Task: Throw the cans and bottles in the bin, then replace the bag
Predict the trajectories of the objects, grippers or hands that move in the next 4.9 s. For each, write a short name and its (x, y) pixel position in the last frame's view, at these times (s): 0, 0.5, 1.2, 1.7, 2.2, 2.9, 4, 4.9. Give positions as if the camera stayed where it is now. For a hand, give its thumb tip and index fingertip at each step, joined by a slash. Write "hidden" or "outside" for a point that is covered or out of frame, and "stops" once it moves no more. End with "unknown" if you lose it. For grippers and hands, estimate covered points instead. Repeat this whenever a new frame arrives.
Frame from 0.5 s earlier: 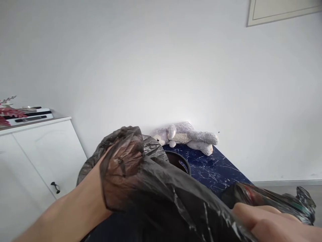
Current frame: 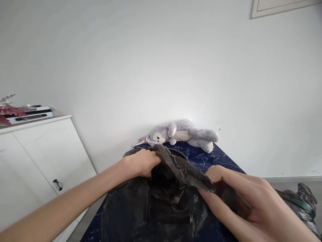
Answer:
empty black bin liner: (158, 194) (170, 190) (162, 174) (163, 169) (164, 172) (165, 174) (166, 171) (164, 184)
right hand: (198, 186)/(210, 204) (205, 189)/(223, 202) (206, 165)/(210, 171) (204, 159)/(205, 154) (184, 157)/(179, 151) (175, 182)/(174, 180) (175, 183)/(175, 180) (184, 221)/(183, 215)

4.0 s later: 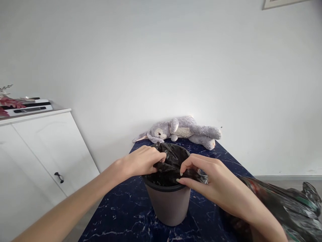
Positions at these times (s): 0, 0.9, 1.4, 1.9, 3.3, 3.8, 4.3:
mauve plastic trash bin with dark rim: (169, 189) (169, 189) (170, 188) (172, 182) (175, 182) stops
empty black bin liner: (171, 165) (169, 179) (169, 183) (170, 173) (171, 170) stops
left hand: (155, 168)/(159, 166) (140, 212)/(143, 183) (148, 182)/(137, 157) (166, 197)/(149, 162) (176, 166)/(178, 165) (181, 146)/(181, 140) (180, 123)/(177, 140)
right hand: (182, 177)/(182, 175) (190, 215)/(189, 209) (180, 179)/(179, 159) (177, 190)/(174, 163) (192, 141)/(183, 141) (190, 150)/(188, 142) (176, 178)/(177, 180)

